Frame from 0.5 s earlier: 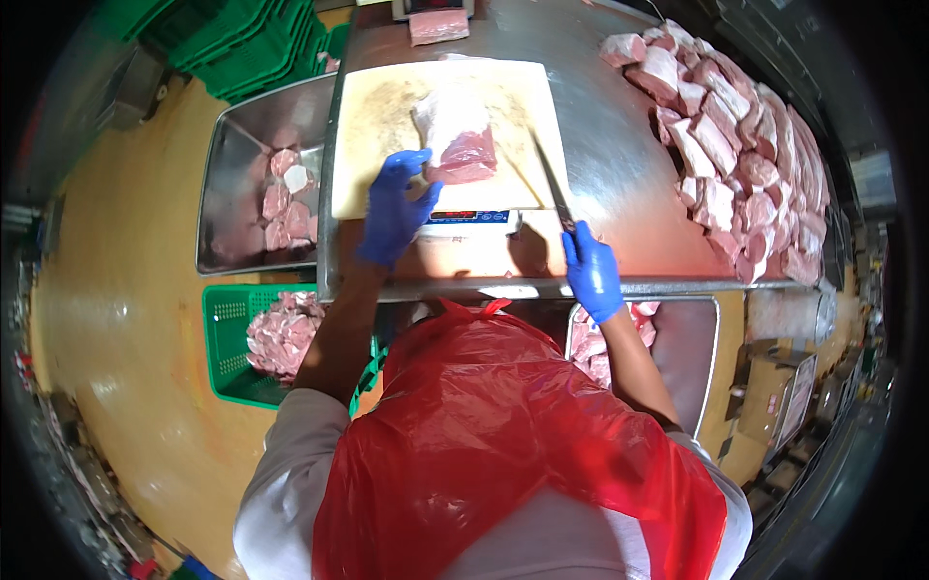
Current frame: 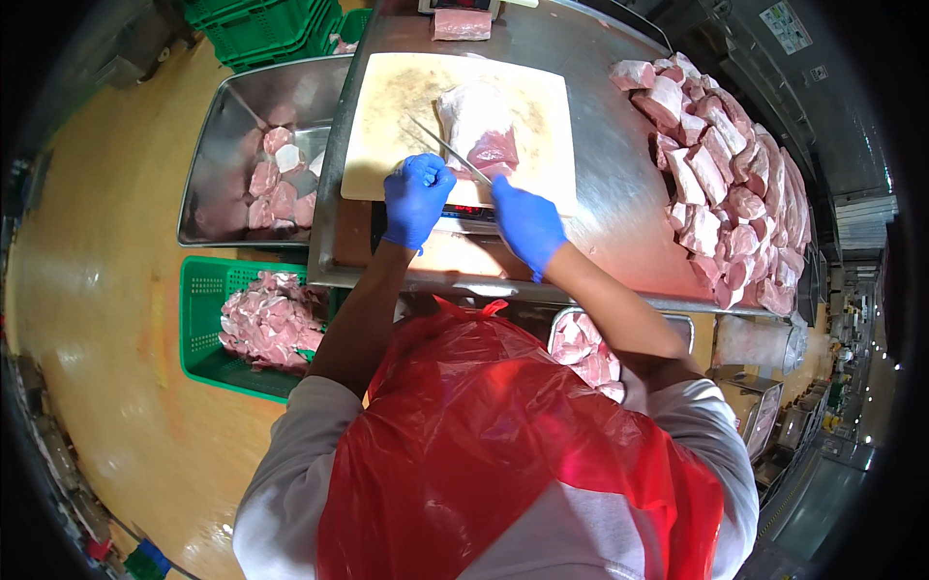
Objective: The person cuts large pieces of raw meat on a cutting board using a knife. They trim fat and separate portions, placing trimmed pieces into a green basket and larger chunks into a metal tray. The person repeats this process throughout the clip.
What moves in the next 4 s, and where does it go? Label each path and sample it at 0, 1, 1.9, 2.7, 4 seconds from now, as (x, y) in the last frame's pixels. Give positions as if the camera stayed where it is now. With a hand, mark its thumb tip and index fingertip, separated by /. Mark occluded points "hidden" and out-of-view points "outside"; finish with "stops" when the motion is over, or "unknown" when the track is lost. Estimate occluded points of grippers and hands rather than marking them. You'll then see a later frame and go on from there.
long knife with black handle: (464, 162) (591, 222) (575, 201) (539, 211) (509, 179)
thin pink meat trimming: (459, 174) (314, 250) hidden hidden hidden
left hand: (443, 172)/(440, 175) (307, 259)/(298, 257) (454, 149)/(466, 90) (431, 180)/(425, 167) (252, 251)/(250, 256)
right hand: (502, 206)/(501, 191) (615, 249)/(619, 240) (575, 245)/(583, 247) (572, 253)/(577, 241) (528, 229)/(537, 226)

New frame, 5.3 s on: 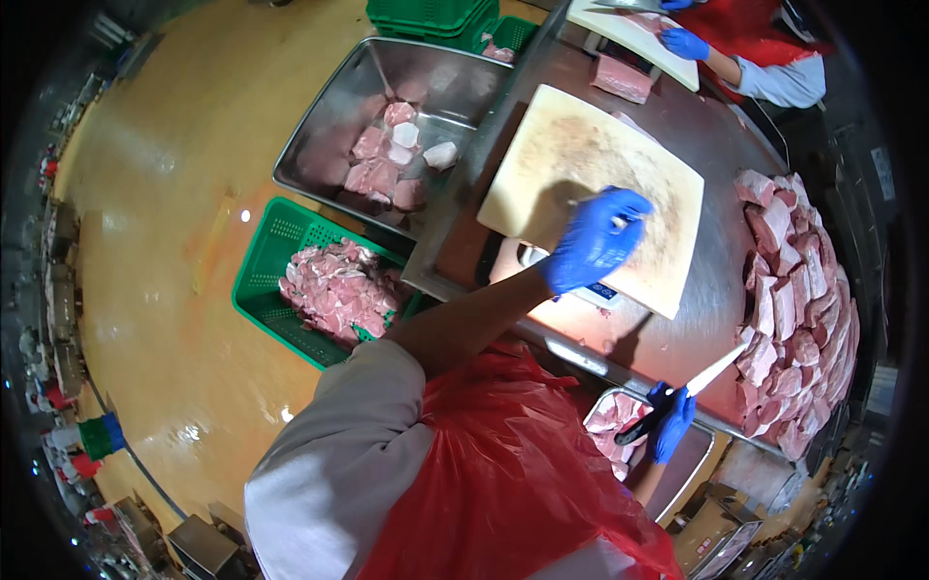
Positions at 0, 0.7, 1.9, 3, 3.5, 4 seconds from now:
long knife with black handle: (700, 381) (687, 431) (665, 455) (739, 309) (698, 305) (689, 304)
broad pork chunk covered in white fat: (756, 358) (768, 368) (748, 351) (687, 262) (622, 198) (632, 210)
left hand: (640, 225)/(645, 211) (743, 363)/(768, 348) (748, 357)/(754, 338) (698, 224)/(696, 216) (630, 160)/(606, 123) (587, 222)/(632, 170)
right hand: (685, 387)/(678, 384) (675, 435)/(667, 433) (653, 456)/(646, 454) (740, 319)/(728, 302) (683, 317)/(669, 303) (665, 327)/(656, 330)

